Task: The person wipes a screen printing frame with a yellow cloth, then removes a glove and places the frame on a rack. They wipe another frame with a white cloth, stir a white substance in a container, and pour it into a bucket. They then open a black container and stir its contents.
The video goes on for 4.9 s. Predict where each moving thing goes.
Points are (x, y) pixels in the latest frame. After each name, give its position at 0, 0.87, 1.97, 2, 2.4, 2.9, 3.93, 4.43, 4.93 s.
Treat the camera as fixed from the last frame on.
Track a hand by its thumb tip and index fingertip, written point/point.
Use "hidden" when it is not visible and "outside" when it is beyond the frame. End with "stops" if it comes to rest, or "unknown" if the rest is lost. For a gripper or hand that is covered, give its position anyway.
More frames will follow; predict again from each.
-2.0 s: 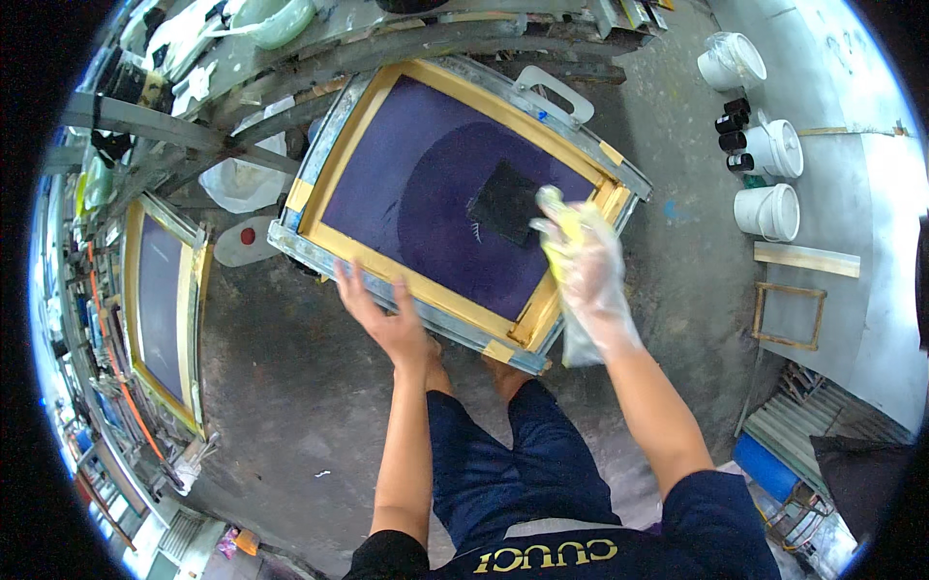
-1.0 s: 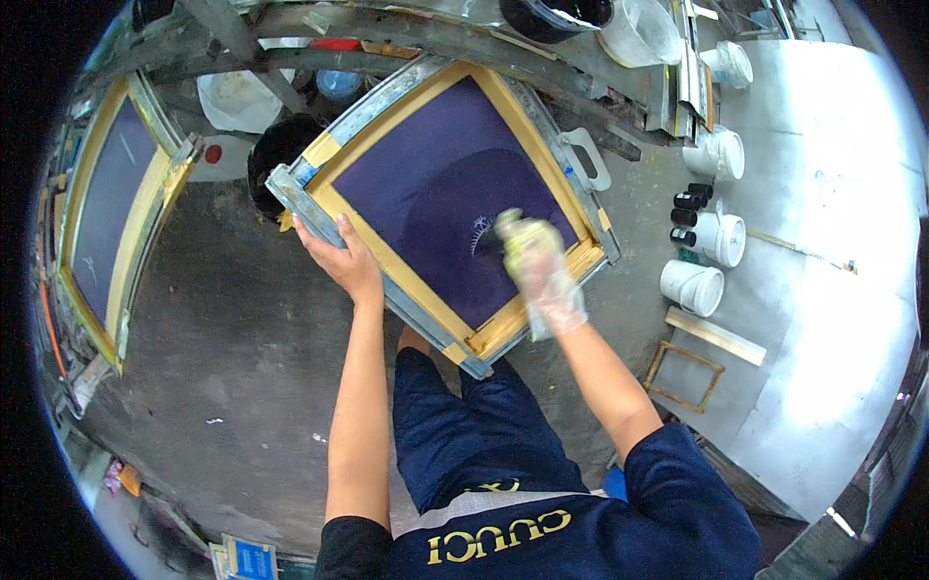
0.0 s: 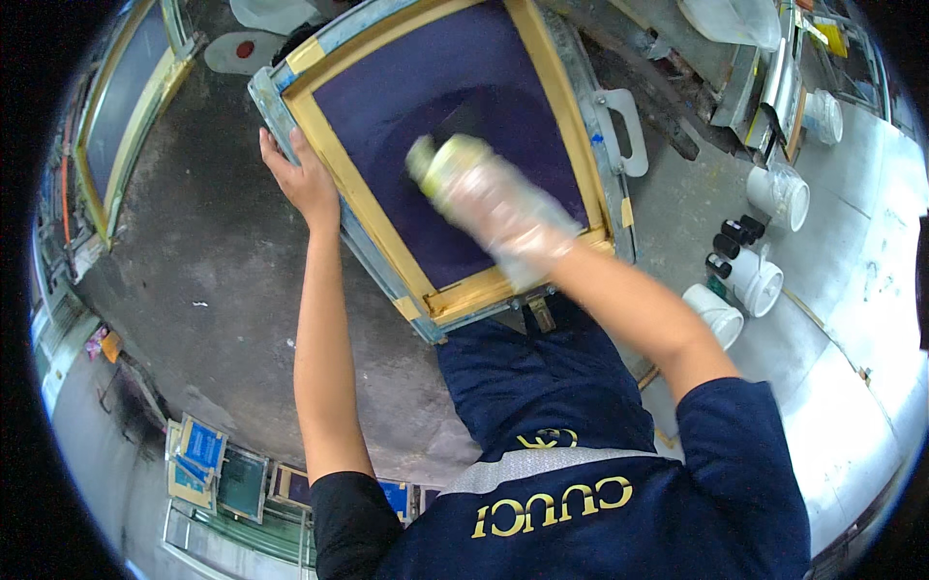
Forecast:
black cloth: (447, 133) hidden outside stops
yellow-stained clear plastic glove: (491, 203) hidden (735, 308) (728, 317) (646, 403) (370, 320) hidden hidden hidden
left hand: (297, 134)/(268, 133) (298, 137)/(272, 139) (314, 127)/(275, 127) (317, 130)/(274, 129) (531, 320)/(544, 290) (314, 368)/(349, 303) unknown

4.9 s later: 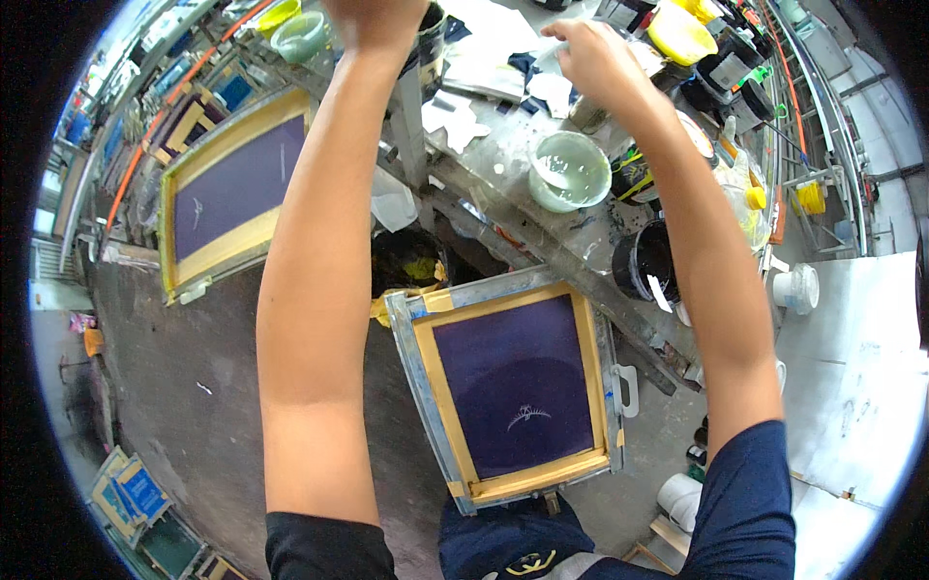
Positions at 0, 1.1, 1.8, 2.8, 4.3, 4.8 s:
left hand: outside outside (447, 17)/outside (309, 387)/(307, 378) (323, 385)/(321, 377) (312, 360)/(309, 359)
right hand: (561, 49)/(544, 37) (433, 508)/(427, 489) (355, 304)/(359, 295) (406, 193)/(419, 186) (429, 257)/(445, 244) (372, 243)/(401, 233)

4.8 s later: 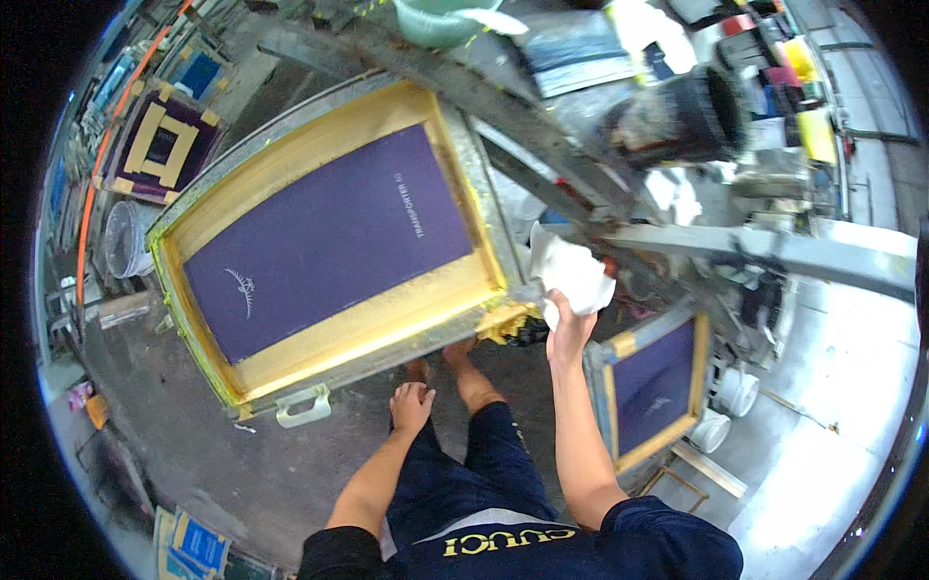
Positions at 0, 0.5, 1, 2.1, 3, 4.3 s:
stack of white cloths: (569, 275) (633, 405) (877, 292) (725, 180) stops
white wiping rag: hidden hidden hidden (772, 112) (664, 400) (670, 379)
left hand: (432, 392)/(423, 389) (552, 439)/(538, 356) (411, 384)/(412, 372) (365, 436)/(365, 434) (530, 422)/(537, 403) (621, 353)/(624, 327)
right hand: (557, 290)/(580, 274) (681, 478)/(702, 428) (878, 309)/(888, 290) (776, 119)/(776, 120) (668, 395)/(690, 369) (645, 392)/(650, 376)

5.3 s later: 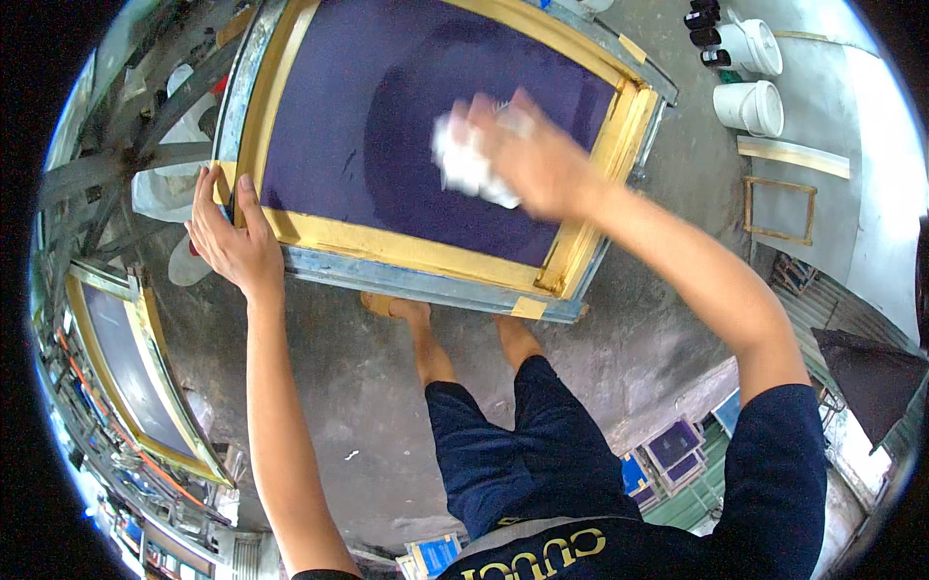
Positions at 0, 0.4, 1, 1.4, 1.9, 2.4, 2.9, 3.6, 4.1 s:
white wiping rag: (472, 154) (487, 140) (435, 148) (409, 167) (467, 213) (655, 245) (646, 275) (634, 310) hidden
left hand: (246, 175)/(215, 165) (247, 178)/(216, 168) (252, 171)/(220, 160) (244, 173)/(218, 164) (237, 181)/(212, 172) (234, 191)/(211, 179) (226, 205)/(202, 193) (254, 195)/(219, 181) (286, 209)/(228, 184)
right hand: (488, 169)/(453, 136) (498, 161)/(470, 124) (422, 202)/(407, 156) (387, 207)/(371, 159) (457, 260)/(419, 241) (674, 235)/(655, 221) (578, 212)/(557, 208) (652, 286)/(650, 304) unknown

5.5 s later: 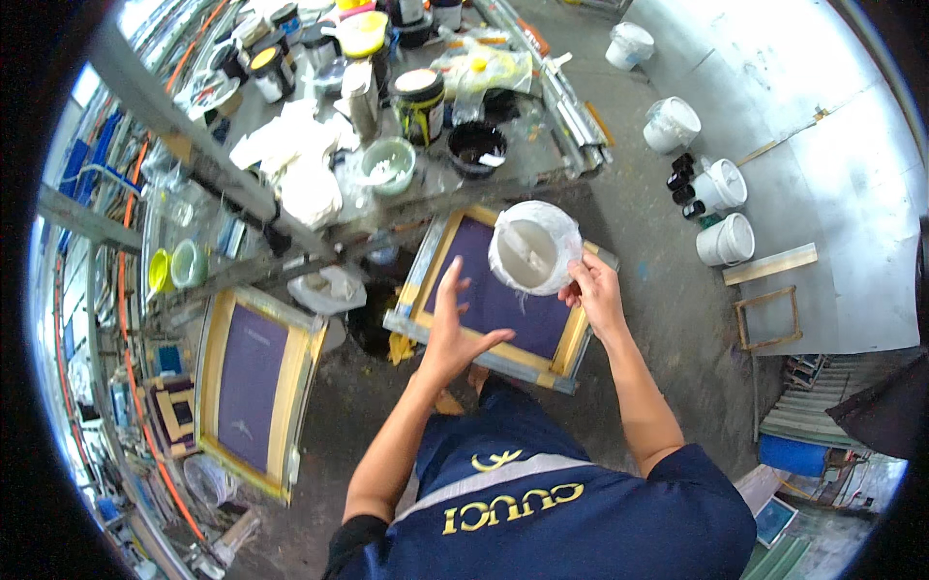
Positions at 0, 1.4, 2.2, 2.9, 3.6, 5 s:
translucent plastic tub: (534, 248) (488, 444) (407, 440) (373, 430) (357, 420) (360, 416)
white stirring stick: (528, 252) (484, 453) (409, 441) (369, 455) (366, 454) (353, 344)
white mesh strainer cloth: (534, 248) (486, 435) (411, 430) (378, 423) (360, 415) (363, 413)
left hand: (510, 337)/(458, 262) (432, 458)/(461, 419) (361, 432)/(386, 404) (328, 422)/(360, 398) (314, 425)/(337, 398) (318, 409)/(339, 388)
right hand: (572, 263)/(559, 255) (480, 407)/(476, 402) (416, 423)/(409, 420) (375, 457)/(361, 451) (422, 454)/(391, 459) (390, 353)/(382, 337)

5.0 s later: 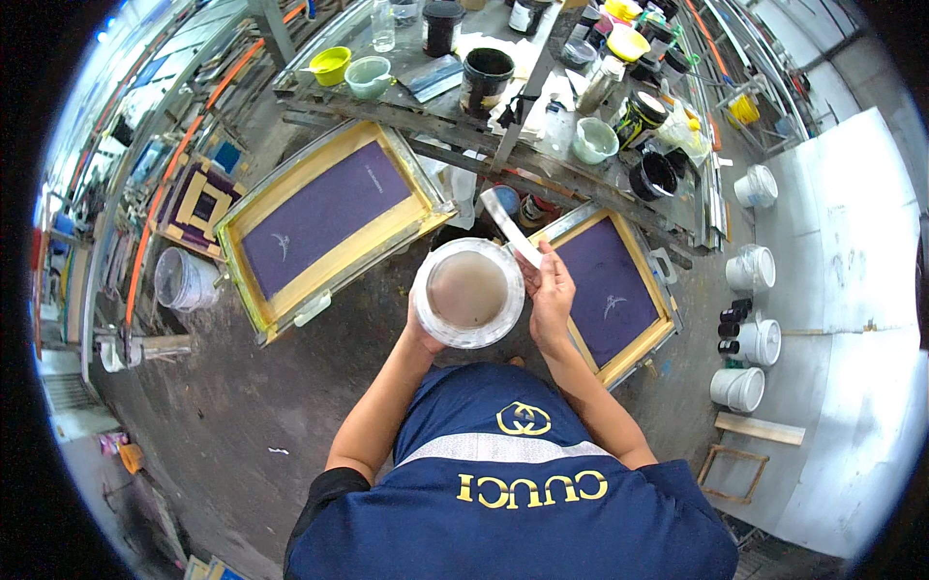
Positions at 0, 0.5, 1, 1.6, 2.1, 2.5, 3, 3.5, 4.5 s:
translucent plastic tub: (469, 293) (469, 263) (475, 250) (477, 246) (469, 236) (479, 250) (479, 261) (480, 269) (466, 224)
white stirring stick: (512, 231) (454, 206) (454, 204) (457, 206) (451, 190) (473, 195) (478, 203) (484, 207) (434, 181)
white mesh strainer cloth: (469, 293) (466, 264) (465, 254) (474, 245) (474, 248) (474, 248) (476, 251) (478, 248) (487, 237)
left hand: (432, 261)/(470, 256) (427, 231)/(467, 233) (442, 223)/(474, 225) (448, 225)/(478, 220) (435, 213)/(466, 209) (451, 220)/(482, 220) (447, 227)/(480, 228) (449, 231)/(482, 230) (427, 206)/(458, 198)
right hand: (548, 255)/(539, 243) (532, 255)/(521, 245) (488, 245)/(492, 235) (481, 242)/(486, 237) (508, 264)/(508, 255) (495, 268)/(483, 251) (495, 261)/(485, 251) (487, 264)/(480, 253) (512, 224)/(513, 202)

